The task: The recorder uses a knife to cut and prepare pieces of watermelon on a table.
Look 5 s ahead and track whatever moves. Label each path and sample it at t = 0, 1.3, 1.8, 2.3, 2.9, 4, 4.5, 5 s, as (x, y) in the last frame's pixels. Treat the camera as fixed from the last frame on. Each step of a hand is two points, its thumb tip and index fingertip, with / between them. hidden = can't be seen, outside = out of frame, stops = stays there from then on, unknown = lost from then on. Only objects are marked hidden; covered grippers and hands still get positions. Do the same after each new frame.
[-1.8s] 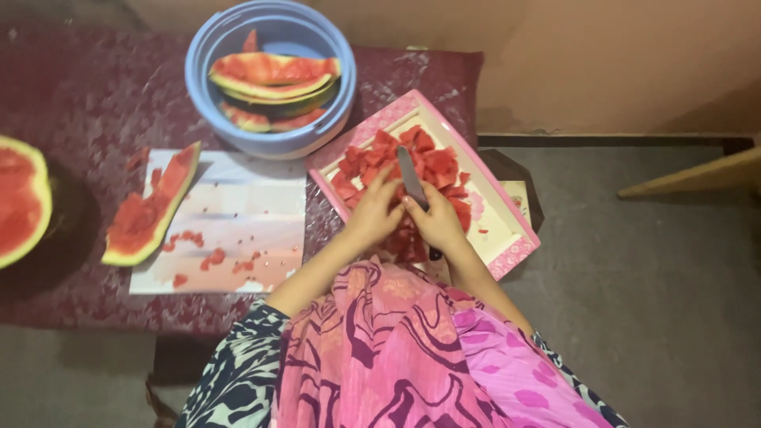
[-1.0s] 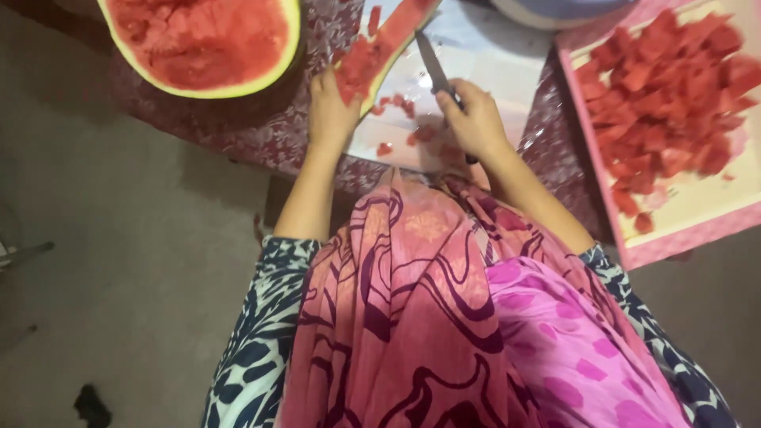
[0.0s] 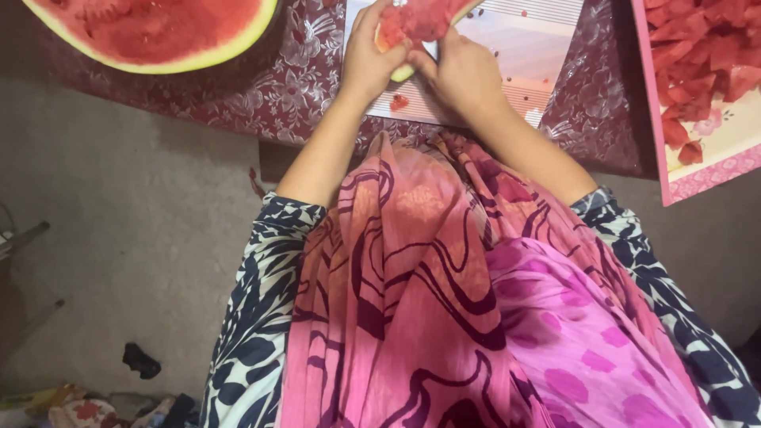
black-handled knife: (433, 50) hidden (514, 53) (455, 38) (465, 32) (541, 70) (629, 27) outside
scraped watermelon rind strip: (419, 24) outside (395, 8) outside stops
large handful of watermelon chunks: hidden hidden (427, 29) (432, 28) (442, 37) (533, 27) outside hidden
left hand: (407, 43)/outside (387, 19)/outside outside (422, 55)/(406, 4) (426, 43)/(430, 8) (542, 35)/outside (609, 27)/outside (549, 4)/outside

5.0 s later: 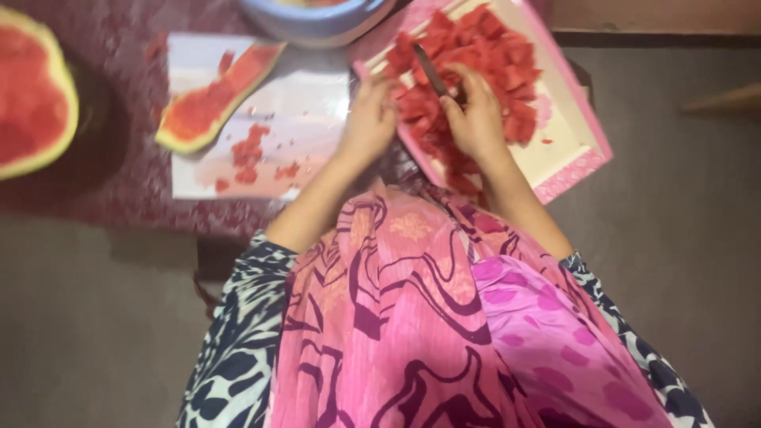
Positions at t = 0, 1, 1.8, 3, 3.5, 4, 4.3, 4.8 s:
black-handled knife: (442, 92) hidden (339, 170) (420, 85) (374, 118) (334, 147) (312, 163) (342, 134)
small handful of watermelon chunks: hidden (308, 150) (308, 139) (393, 104) hidden hidden hidden hidden
handful of small watermelon scraps: hidden hidden hidden (223, 163) (261, 151) (275, 153) (276, 148) (300, 114)
left hand: (389, 104)/(392, 83) (308, 158)/(289, 133) (302, 144)/(293, 131) (390, 115)/(382, 87) (295, 172)/(252, 139) (291, 154)/(275, 135) (297, 147)/(283, 133) (322, 117)/(309, 99)
right hand: (447, 99)/(449, 66) (353, 130)/(363, 132) (315, 140)/(318, 133) (420, 92)/(422, 92) (335, 123)/(329, 114) (293, 147)/(297, 137) (304, 151)/(303, 143) (336, 125)/(336, 112)

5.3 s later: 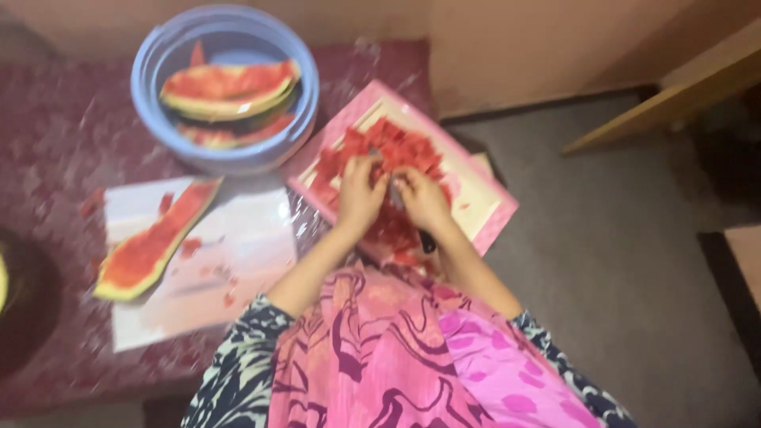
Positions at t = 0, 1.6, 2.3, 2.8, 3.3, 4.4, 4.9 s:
black-handled knife: (407, 208) hidden (360, 135) (341, 140) (304, 170) (170, 198) (176, 192)
scraped watermelon rind strip: (155, 243) (212, 207) (284, 129) (293, 130) (272, 121) stops
large watermelon half: (14, 297) (14, 297) (14, 297) (14, 297) (14, 297) (23, 259) (13, 257)
left hand: (384, 178)/(378, 162) (220, 227)/(191, 218) (249, 162)/(227, 142) (292, 159)/(260, 126) (212, 203)/(178, 178) outside outside

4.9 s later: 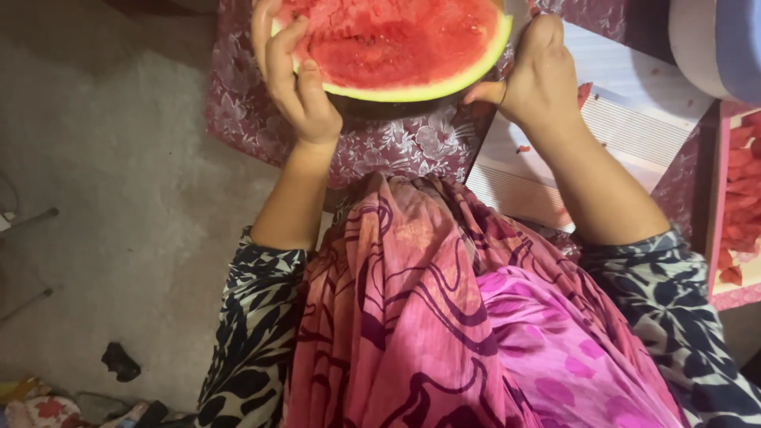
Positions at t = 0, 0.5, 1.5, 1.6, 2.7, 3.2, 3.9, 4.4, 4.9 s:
black-handled knife: (520, 21) hidden hidden hidden (447, 155) (466, 97) (489, 80) (520, 61) (508, 66)
large watermelon half: (390, 45) (387, 53) (375, 14) (374, 8) (366, 47) (376, 51) (404, 44) (419, 28) (417, 14)
left hand: (309, 60)/(305, 21) (329, 85)/(319, 46) (357, 71)/(343, 22) (364, 78)/(349, 26) (377, 91)/(372, 43) (375, 108)/(375, 60) (377, 107)/(377, 56) (374, 94)/(382, 46) (421, 99)/(394, 48)
right hand: (470, 107)/(536, 37) (433, 117)/(459, 66) (394, 120)/(423, 108) (396, 119)/(424, 113) (440, 156)/(462, 166) (448, 29)/outside (469, 49)/(487, 15) (476, 62)/(504, 48) (475, 53)/(498, 50)

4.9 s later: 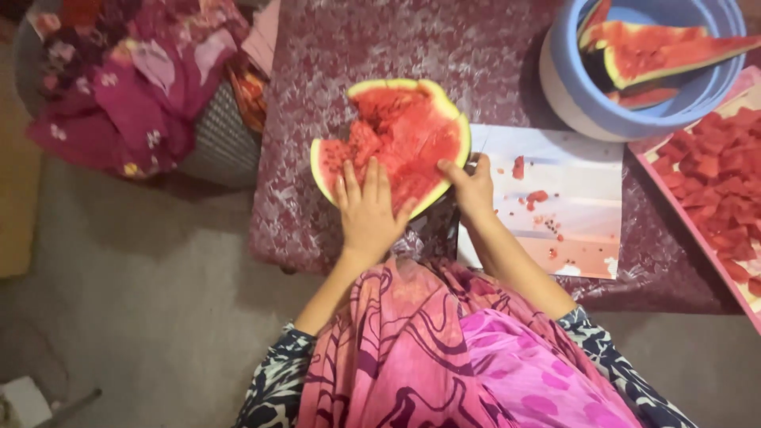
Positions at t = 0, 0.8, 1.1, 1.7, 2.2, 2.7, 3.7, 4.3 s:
black-handled knife: (472, 164) (532, 165) (509, 211) (555, 178) (599, 147) hidden hidden (523, 138)
large watermelon half: (392, 145) (391, 135) (410, 172) stops
crescent watermelon wedge: hidden (495, 153) (521, 184) (545, 189) (528, 187) (554, 188) (565, 185) (555, 170)
left hand: (410, 197)/(384, 165) (411, 165)/(402, 146) (429, 146)/(475, 161) (470, 188)/(502, 157) (462, 202)/(482, 148) (481, 201)/(507, 145) (483, 192)/(517, 141) (482, 182)/(513, 136)
right hand: (444, 159)/(463, 154) (507, 155)/(532, 136) (553, 182)/(557, 148) (577, 176)/(578, 162) (604, 152)/(599, 134) (592, 166)/(591, 155) (599, 176)/(586, 174) (559, 182)/(560, 185)

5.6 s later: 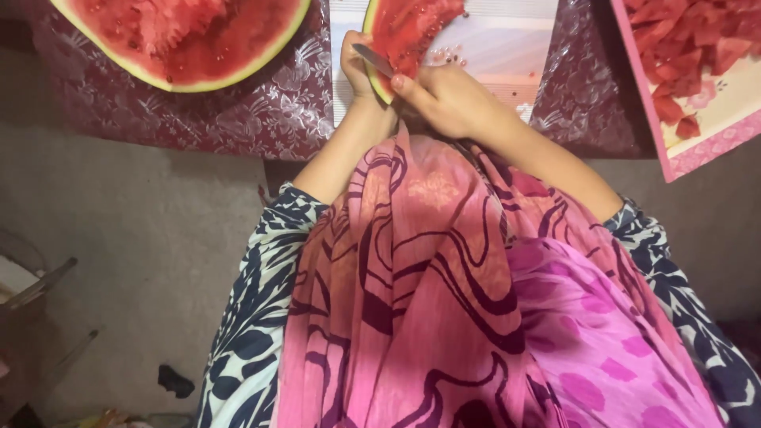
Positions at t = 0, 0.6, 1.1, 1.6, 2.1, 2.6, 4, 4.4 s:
black-handled knife: (388, 69) (458, 102) hidden hidden hidden hidden (453, 40) (449, 44)
crescent watermelon wedge: (402, 31) (356, 42) (340, 54) stops
long rindless piece of watermelon flesh: hidden (433, 50) (450, 57) (448, 31) (448, 32) (452, 27) (461, 27) (471, 15)
left hand: (363, 32)/(397, 23) (330, 12)/(339, 4) (463, 50)/(438, 22) (426, 56)/(438, 14) (427, 55)/(435, 22) (428, 56)/(437, 12) (432, 64)/(432, 37) (442, 59)/(440, 28)
right hand: (398, 80)/(414, 97) (447, 119)/(475, 110) (507, 56)/(511, 27) (491, 62)/(490, 15) (483, 59)/(481, 12) (478, 59)/(474, 12) (456, 72)/(462, 39) (452, 78)/(457, 45)

